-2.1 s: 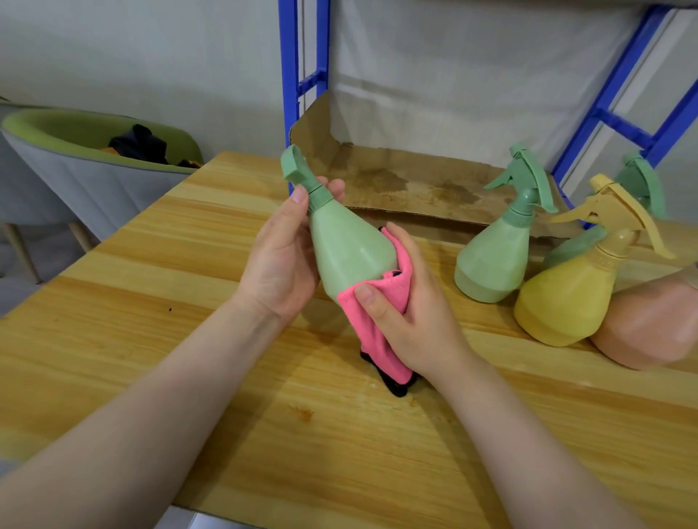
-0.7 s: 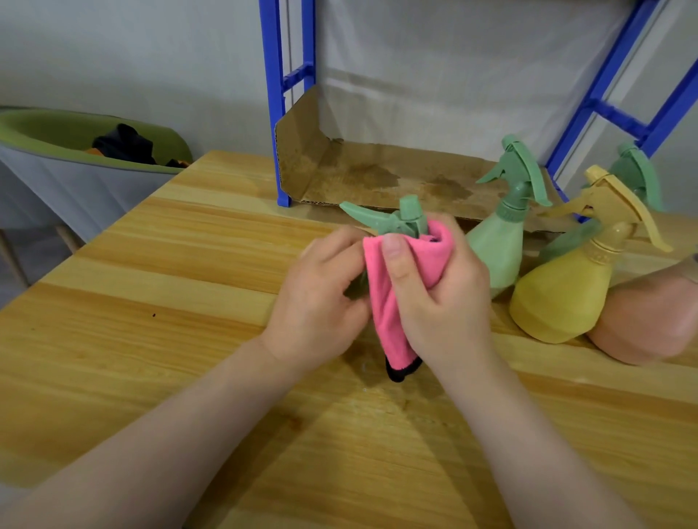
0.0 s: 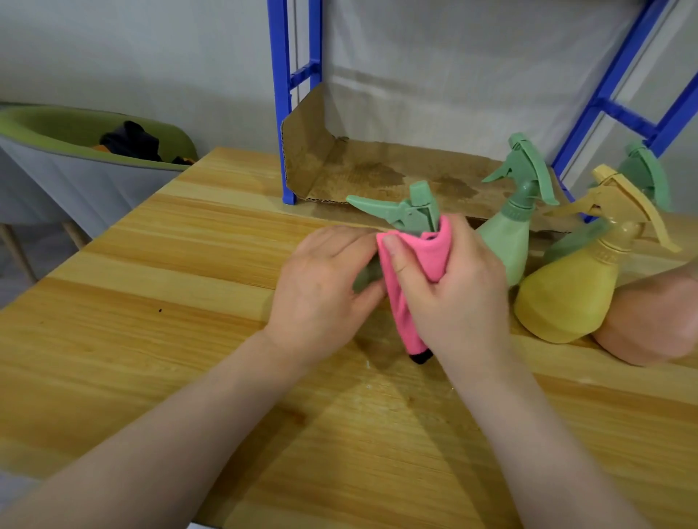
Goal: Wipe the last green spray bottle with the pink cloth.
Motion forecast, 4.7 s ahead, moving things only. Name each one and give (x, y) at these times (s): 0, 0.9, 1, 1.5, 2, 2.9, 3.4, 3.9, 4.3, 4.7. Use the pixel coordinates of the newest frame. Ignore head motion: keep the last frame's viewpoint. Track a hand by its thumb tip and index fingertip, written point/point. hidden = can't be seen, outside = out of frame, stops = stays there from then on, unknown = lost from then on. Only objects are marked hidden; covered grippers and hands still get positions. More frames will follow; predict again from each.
green spray bottle: (371, 267) (365, 259) (366, 260) (359, 255) (360, 251) (365, 260) (358, 310) (361, 334) (384, 315) (367, 292)
pink cloth with black trim: (408, 284) (411, 286) (412, 288) (417, 298) (412, 279) (415, 285) (443, 262) (440, 286) (454, 278) (437, 286)
left hand: (385, 268)/(383, 242) (388, 256)/(382, 224) (391, 259)/(385, 228) (380, 250)/(368, 212) (383, 247)/(374, 211) (372, 239)/(370, 204) (370, 241)/(402, 250) (384, 265)/(420, 284) (419, 285)/(411, 274) (403, 283)/(410, 255)
right hand: (385, 232)/(418, 245) (404, 226)/(419, 233) (407, 224)/(428, 243) (414, 216)/(414, 223) (420, 231)/(425, 217) (426, 213)/(425, 202) (472, 197)/(461, 179) (450, 201)/(435, 215) (504, 193)/(464, 246) (441, 220)/(432, 232)

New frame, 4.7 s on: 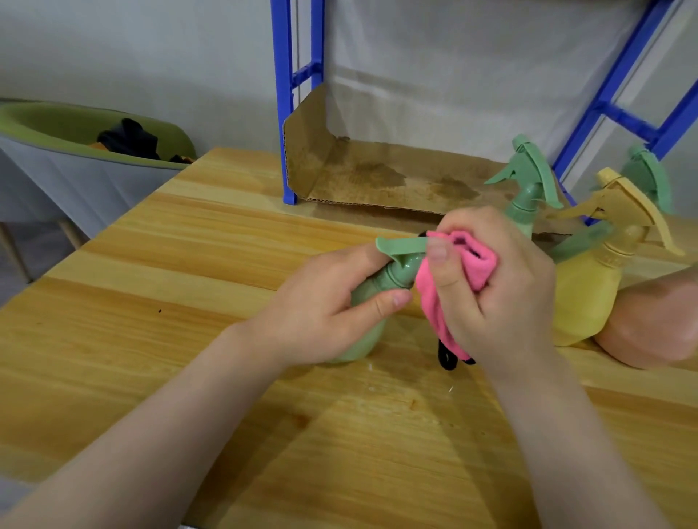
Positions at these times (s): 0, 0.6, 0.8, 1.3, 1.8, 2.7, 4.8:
green spray bottle: (373, 294) (381, 279) (374, 273) (375, 273) (362, 301) (379, 310) (392, 229)
pink cloth with black trim: (445, 289) (449, 307) (436, 293) (449, 300) (416, 312) (435, 269) hidden
left hand: (410, 285)/(417, 257) (398, 277)/(396, 243) (395, 271)/(391, 236) (397, 269)/(398, 235) (386, 256)/(394, 235) (392, 249)/(405, 245) (369, 167)/(377, 169)
right hand: (450, 223)/(439, 235) (462, 202)/(448, 232) (456, 205)/(418, 237) (491, 191)/(421, 232) (407, 233)/(395, 236) (424, 226)/(455, 265) unknown

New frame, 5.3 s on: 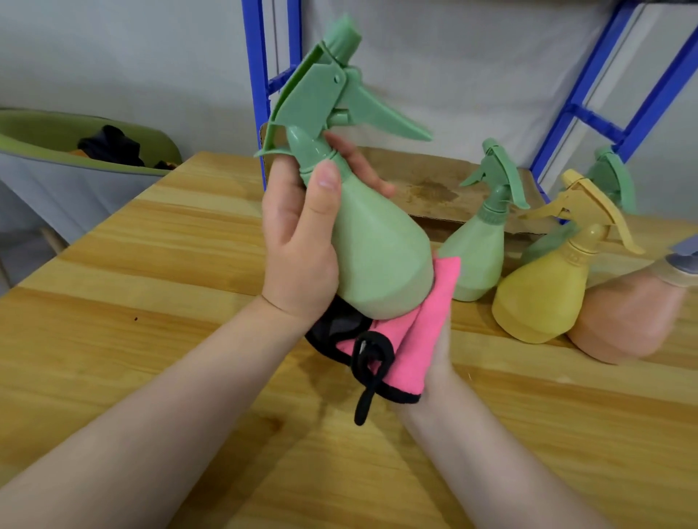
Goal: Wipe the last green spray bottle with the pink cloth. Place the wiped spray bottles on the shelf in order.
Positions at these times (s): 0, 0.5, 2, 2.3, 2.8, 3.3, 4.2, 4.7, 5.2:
green spray bottle: (363, 235) (369, 238) (377, 238) stops
pink cloth with black trim: hidden (378, 327) (407, 297) (409, 316) (514, 410) (674, 504) (690, 502) outside (673, 504)

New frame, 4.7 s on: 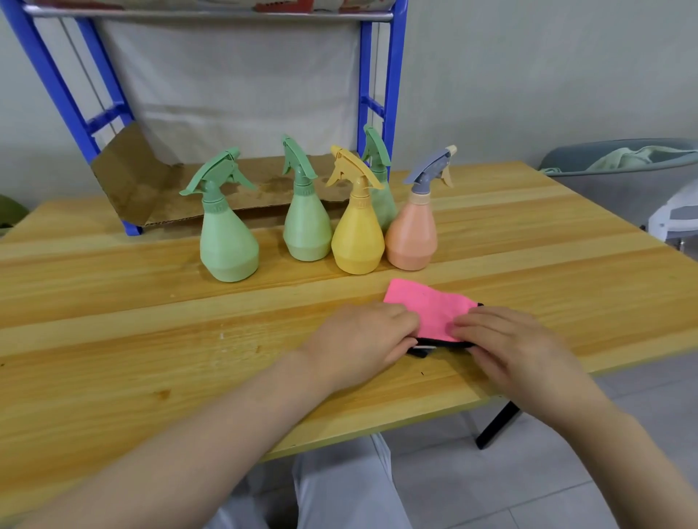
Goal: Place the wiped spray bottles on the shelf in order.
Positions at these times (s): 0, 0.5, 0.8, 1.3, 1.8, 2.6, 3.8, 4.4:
pink cloth with black trim: (432, 314) (415, 322) (433, 322) (436, 308) (404, 332) (417, 331) (443, 348) (475, 336)
left hand: (416, 339)/(406, 334) (333, 316)/(342, 309) (354, 322)/(362, 317) (424, 274)/(424, 261) (373, 290)/(382, 278) (393, 319)/(385, 311) (405, 318)/(437, 302) (220, 281)/(231, 276)
right hand: (471, 345)/(452, 335) (408, 329)/(399, 304) (463, 356)/(430, 309) (437, 250)/(429, 232) (455, 304)/(416, 289) (433, 291)/(443, 302) (466, 339)/(485, 332) (252, 248)/(263, 218)

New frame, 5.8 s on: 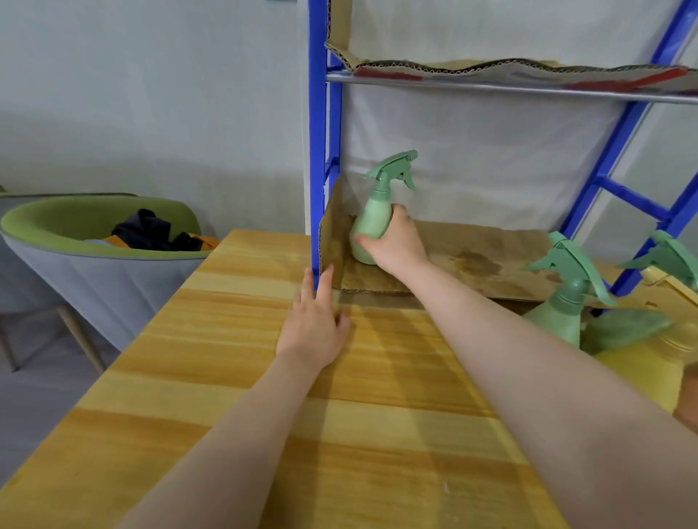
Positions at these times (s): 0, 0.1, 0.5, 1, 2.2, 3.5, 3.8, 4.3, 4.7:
green spray bottle: (556, 316) (556, 316) (556, 316) (542, 332) (506, 246) (464, 228) stops
yellow spray bottle: (652, 360) (652, 360) (652, 360) (652, 360) (652, 360) (652, 360) (652, 360) (616, 366) (605, 340)
right hand: (353, 235)/(382, 213) (352, 233)/(383, 208) (370, 257)/(407, 225) (515, 365)/(546, 328) (472, 272)/(532, 231) (519, 338)/(548, 291) (643, 402)/outside (566, 394)/(654, 365) (556, 360)/(620, 328)

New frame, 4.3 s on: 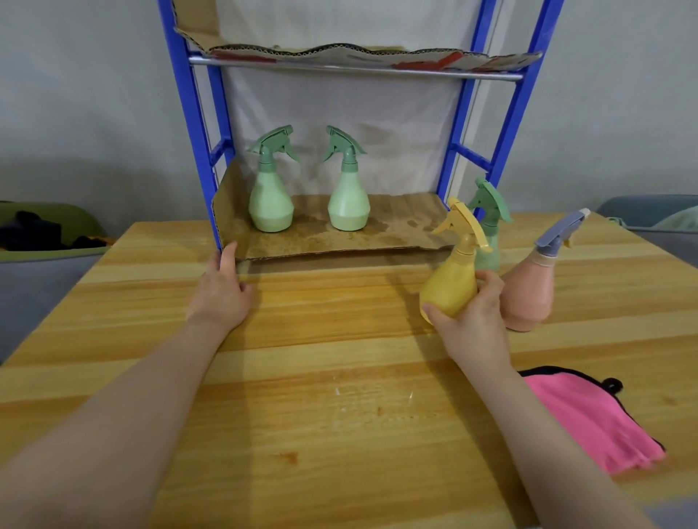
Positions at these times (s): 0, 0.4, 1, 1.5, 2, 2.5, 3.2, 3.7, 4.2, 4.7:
yellow spray bottle: (453, 278) (440, 259) (415, 201) (413, 187) stops
green spray bottle: (486, 249) (486, 249) (486, 249) (486, 249) (486, 249) (473, 250) (454, 245) (369, 86) outside outside
right hand: (425, 307)/(478, 274) (414, 282)/(457, 252) (400, 221)/(437, 200) (404, 206)/(438, 188) (405, 225)/(436, 206) (460, 259)/(509, 227) (435, 252)/(474, 226) (353, 87)/(395, 48) outside outside

